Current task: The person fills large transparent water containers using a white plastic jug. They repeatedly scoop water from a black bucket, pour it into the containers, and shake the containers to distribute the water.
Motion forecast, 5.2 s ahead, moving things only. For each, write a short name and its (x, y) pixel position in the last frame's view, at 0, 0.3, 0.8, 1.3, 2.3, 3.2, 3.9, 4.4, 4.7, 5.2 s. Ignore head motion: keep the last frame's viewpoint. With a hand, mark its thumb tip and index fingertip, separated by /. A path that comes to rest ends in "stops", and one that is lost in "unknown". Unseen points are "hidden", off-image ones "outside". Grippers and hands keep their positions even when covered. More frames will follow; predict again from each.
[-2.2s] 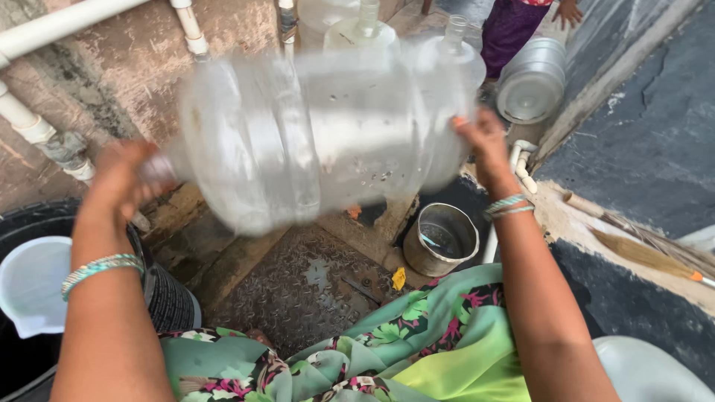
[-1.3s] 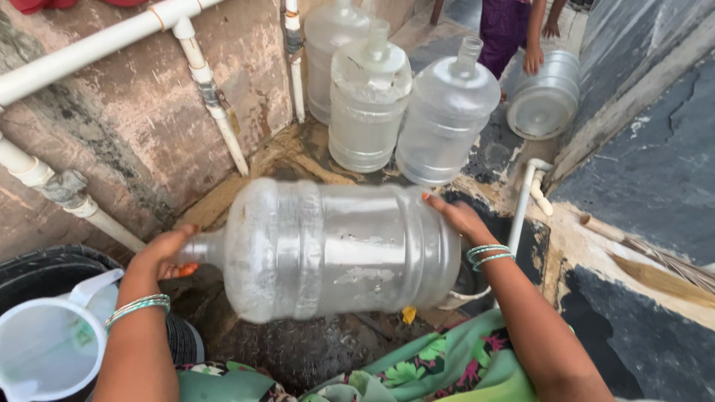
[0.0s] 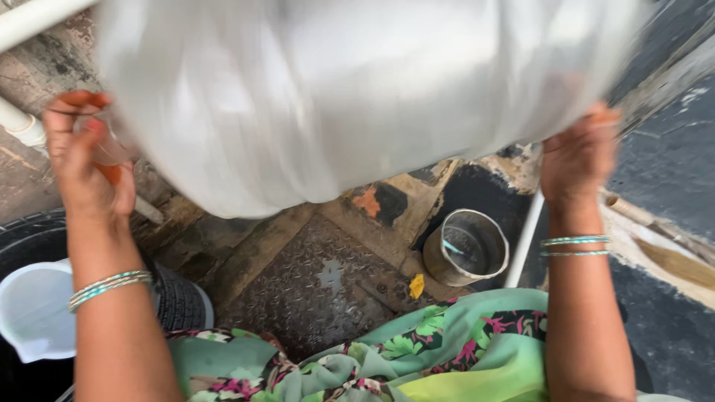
large transparent water container: (357, 73) (377, 104) (361, 198) (369, 111) (380, 108) (383, 83) (361, 205) (377, 105) (356, 159) (377, 94)
left hand: (104, 113)/(96, 106) (88, 115)/(97, 103) (208, 166)/(211, 183) (80, 110)/(98, 102) (101, 118)/(114, 97) (71, 107)/(99, 106) (200, 175)/(207, 179) (119, 120)/(132, 114) (181, 146)/(195, 151) (116, 124)/(143, 108)
right hand: (587, 127)/(564, 102) (564, 139)/(538, 114) (471, 152)/(467, 158) (565, 167)/(548, 138) (590, 145)/(575, 110) (640, 125)/(590, 131) (471, 157)/(484, 171) (589, 141)/(562, 105) (514, 131)/(505, 130) (583, 139)/(583, 92)

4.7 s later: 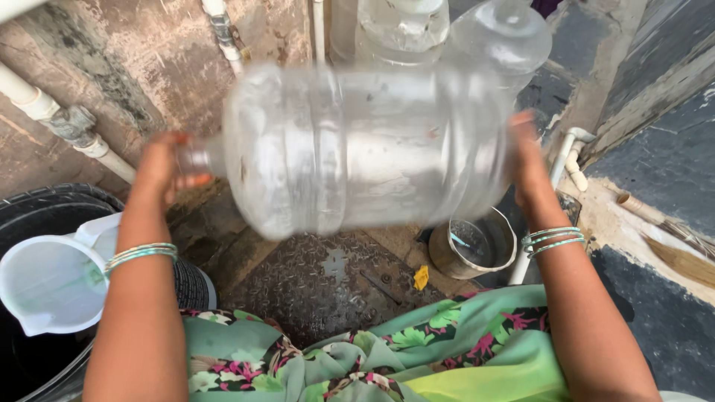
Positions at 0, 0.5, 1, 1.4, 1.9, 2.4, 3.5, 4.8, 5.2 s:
large transparent water container: (363, 148) (388, 80) (372, 131) (344, 136) (376, 113) (332, 184) (335, 201) (290, 67) (333, 109)
left hand: (187, 129)/(201, 136) (122, 104)/(149, 89) (169, 132)/(187, 136) (142, 121)/(157, 117) (112, 115)/(121, 93) (228, 89)/(211, 81) (169, 113)/(285, 65) (45, 59)/(53, 22) (208, 82)/(170, 46)
right hand: (525, 124)/(515, 124) (599, 129)/(599, 82) (553, 111)/(521, 100) (492, 141)/(495, 132) (593, 130)/(587, 113) (444, 168)/(442, 186) (321, 145)/(346, 114) (511, 140)/(486, 137) (515, 140)/(484, 153)

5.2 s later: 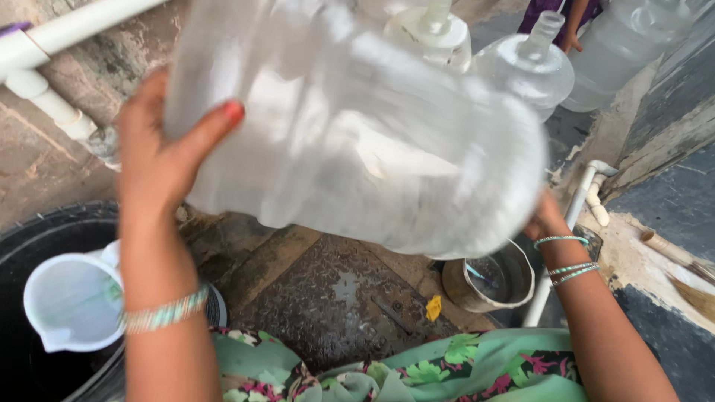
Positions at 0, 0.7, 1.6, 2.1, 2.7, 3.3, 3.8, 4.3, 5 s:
large transparent water container: (352, 134) (360, 130) (362, 222) (341, 104) (386, 96) (379, 205) (373, 116) (382, 125) (386, 204)
left hand: (235, 113)/(202, 75) (241, 151)/(219, 105) (273, 168)/(259, 175) (191, 171)/(112, 74) (171, 139)/(178, 89) (278, 164)/(233, 163) (257, 166)/(200, 94) (203, 135)/(194, 109) (273, 162)/(255, 165)
right hand: (534, 169)/(501, 180) (595, 158)/(564, 158) (537, 203)/(522, 237) (606, 160)/(579, 148) (635, 163)/(621, 161) (562, 177)/(536, 207) (560, 161)/(536, 162) (593, 162)/(571, 155) (574, 182)/(553, 197)

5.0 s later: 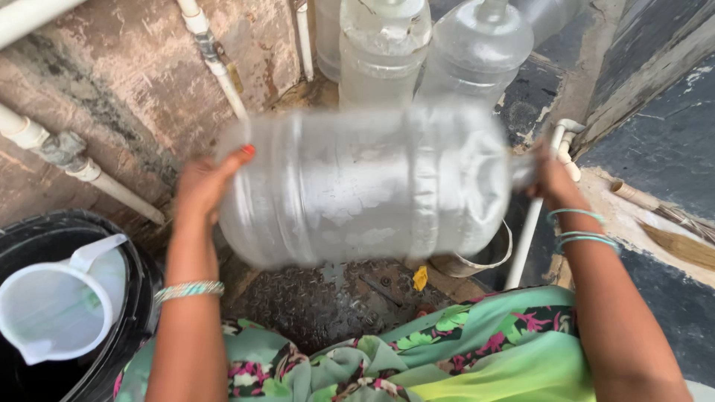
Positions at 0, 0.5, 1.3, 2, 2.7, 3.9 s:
large transparent water container: (366, 184) (315, 106) (328, 110) (328, 94) (338, 79) (334, 145)
left hand: (247, 154)/(229, 160) (202, 197)/(104, 129) (207, 153)/(130, 102) (143, 189)/(68, 119) (101, 130)/(101, 81) (236, 117)/(204, 114)
right hand: (545, 142)/(528, 160) (554, 129)/(522, 125) (532, 131)/(510, 125) (604, 121)/(577, 107) (597, 110)/(571, 108) (510, 146)/(493, 144)

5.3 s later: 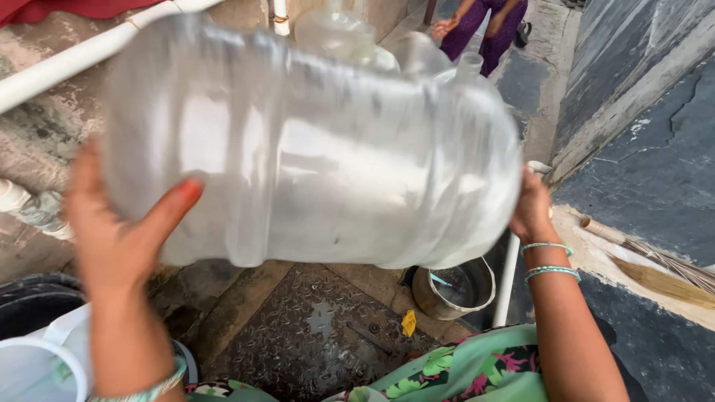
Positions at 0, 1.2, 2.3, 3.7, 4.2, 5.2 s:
large transparent water container: (315, 154) (313, 252) (335, 143) (338, 239) (345, 244) (329, 144)
left hand: (188, 195)/(131, 140) (207, 204)/(176, 221) (102, 170)/(106, 145) (251, 203)/(227, 213) (262, 206)/(233, 219) (180, 197)/(151, 147)
right hand: (522, 168)/(501, 163) (463, 199)/(454, 218) (588, 155)/(559, 151) (488, 216)/(485, 224) (487, 227)/(496, 234) (539, 170)/(525, 167)

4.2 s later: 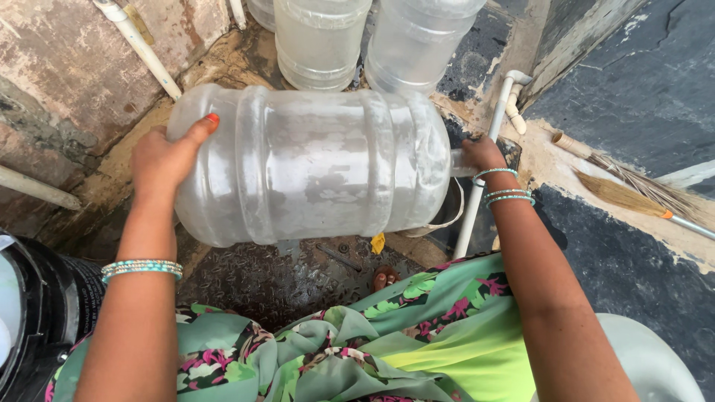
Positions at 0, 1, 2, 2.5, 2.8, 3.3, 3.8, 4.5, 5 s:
large transparent water container: (313, 165) (282, 44) (253, 45) (309, 181) (304, 37) (311, 180) (326, 55) (276, 49) (313, 166)
left hand: (213, 125)/(182, 141) (87, 111)/(33, 41) outside (207, 132)/(163, 133) (18, 106)/(62, 59) (199, 131)/(169, 140) (180, 128)/(84, 37) (89, 146)/outside (202, 131)/(167, 150)
right hand: (459, 144)/(468, 151) (518, 79)/(504, 76) (549, 71)/(516, 64) (449, 137)/(442, 169) (536, 82)/(514, 70) (471, 125)/(462, 144) (536, 83)/(516, 73) (579, 71)/(531, 75) (464, 117)/(451, 131)

